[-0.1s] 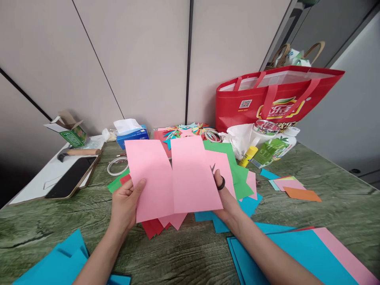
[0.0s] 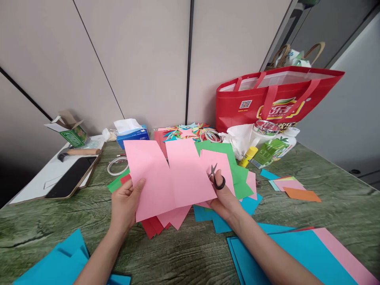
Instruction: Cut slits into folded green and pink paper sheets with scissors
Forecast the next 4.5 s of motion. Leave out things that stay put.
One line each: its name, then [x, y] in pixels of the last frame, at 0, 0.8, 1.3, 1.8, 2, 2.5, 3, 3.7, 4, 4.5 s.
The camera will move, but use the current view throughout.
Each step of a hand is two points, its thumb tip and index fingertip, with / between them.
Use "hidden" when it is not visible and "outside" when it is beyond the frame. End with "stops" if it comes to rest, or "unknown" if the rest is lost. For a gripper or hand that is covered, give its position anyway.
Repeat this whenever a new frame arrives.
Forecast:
black-handled scissors: [217, 177] [218, 177] [224, 176] [192, 203] stops
pink paper sheet: [170, 179] [174, 167] [171, 164] [137, 146] [146, 148] [155, 151] stops
left hand: [148, 181]/[148, 178] [159, 190]/[161, 187] [156, 188]/[157, 185] [141, 180]/[140, 177] [145, 183]/[146, 182] [153, 191]/[153, 189] stops
right hand: [215, 169]/[201, 172] [206, 178]/[211, 171] [212, 175]/[217, 168] [184, 217]/[181, 204] [182, 220]/[179, 207] [183, 219]/[179, 203] [183, 219]/[179, 204] [182, 216]/[180, 207] stops

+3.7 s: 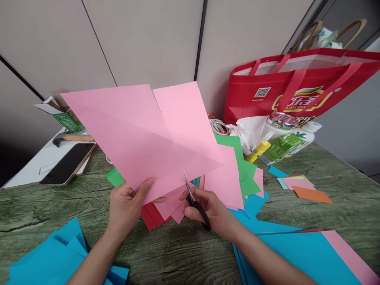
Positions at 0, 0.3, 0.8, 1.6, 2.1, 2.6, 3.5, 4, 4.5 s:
pink paper sheet: [157, 141] [158, 141] [158, 142] [163, 145] [164, 146] [152, 152] [154, 157] stops
left hand: [153, 183]/[153, 183] [153, 184]/[152, 183] [153, 184]/[152, 183] [154, 184]/[154, 183] [154, 185]/[155, 182] [159, 185]/[160, 184] [162, 184]/[164, 182] stops

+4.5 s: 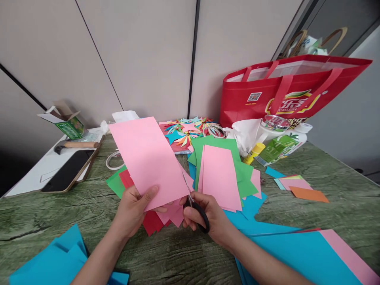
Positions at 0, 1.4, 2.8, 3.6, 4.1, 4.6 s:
black-handled scissors: [192, 203] [187, 217] [222, 174] [186, 211] [195, 207] [195, 202]
pink paper sheet: [152, 162] [149, 165] [174, 169] [163, 160] stops
left hand: [162, 189]/[163, 187] [145, 178]/[146, 171] [152, 186]/[155, 185] [149, 181]/[150, 178] [149, 180]/[148, 177] [151, 182]/[151, 181]
right hand: [182, 209]/[182, 207] [181, 239]/[180, 224] [209, 176]/[218, 171] [181, 228]/[178, 214] [189, 219]/[179, 195] [189, 208]/[183, 181]

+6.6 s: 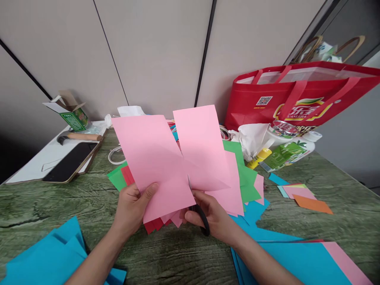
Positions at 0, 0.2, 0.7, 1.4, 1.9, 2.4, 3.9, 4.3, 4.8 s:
pink paper sheet: [175, 162] [170, 164] [160, 167] [160, 169] [164, 174] [163, 173] [168, 178] stops
left hand: [157, 186]/[157, 185] [158, 186]/[158, 186] [158, 187]/[159, 186] [159, 186]/[159, 185] [162, 187]/[162, 188] [161, 187]/[161, 189] [166, 189]/[165, 194] stops
right hand: [185, 216]/[181, 207] [185, 218]/[181, 205] [183, 214]/[183, 207] [182, 213]/[184, 208] [182, 219]/[184, 202] [183, 219]/[186, 206] [184, 223]/[183, 196] [186, 219]/[186, 201] [185, 217]/[187, 204]

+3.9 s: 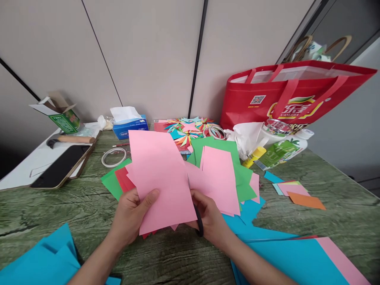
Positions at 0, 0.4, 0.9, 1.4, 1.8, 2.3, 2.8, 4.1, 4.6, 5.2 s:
black-handled scissors: [197, 211] [197, 210] [197, 210] [199, 214] [200, 214] [199, 214] [200, 212] [199, 207] [201, 213] [223, 184]
pink paper sheet: [163, 180] [162, 181] [163, 181] [165, 185] [164, 183] [164, 183] [167, 185] [167, 184] [167, 187] [145, 177]
left hand: [160, 192]/[160, 197] [161, 191]/[161, 196] [162, 192]/[160, 197] [163, 192]/[162, 198] [162, 193]/[162, 199] [163, 193]/[163, 199] [165, 195]/[165, 203] [164, 194]/[164, 200] [165, 198]/[164, 195] [141, 186]/[144, 180]
right hand: [178, 226]/[178, 198] [181, 223]/[181, 203] [180, 221]/[182, 207] [180, 221]/[182, 203] [183, 219]/[182, 204] [182, 219]/[180, 201] [179, 217]/[180, 197] [182, 210]/[180, 201] [181, 216]/[180, 200] [223, 180]/[212, 180]

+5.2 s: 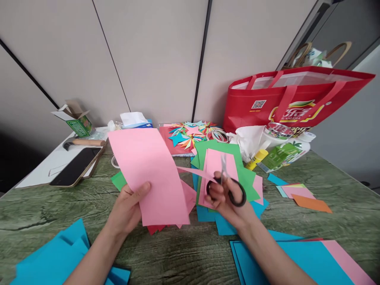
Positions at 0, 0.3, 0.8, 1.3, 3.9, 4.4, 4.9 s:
black-handled scissors: [226, 183] [215, 185] [203, 199] [207, 197] [188, 185] [244, 159] [209, 184]
pink paper sheet: [153, 176] [159, 178] [158, 178] [166, 181] [220, 177] stops
folded pink paper sheet: hidden hidden hidden hidden [157, 181] [171, 152] [159, 179]
left hand: [151, 184]/[153, 179] [157, 193]/[160, 187] [156, 186]/[160, 182] [164, 188]/[168, 188] [192, 241]/[191, 239] [153, 182]/[168, 167] [156, 202]/[171, 176]
right hand: [225, 180]/[216, 180] [211, 180]/[202, 183] [198, 207]/[197, 197] [192, 203]/[197, 191] [185, 191]/[186, 182] [229, 158]/[236, 149] [201, 184]/[205, 176]

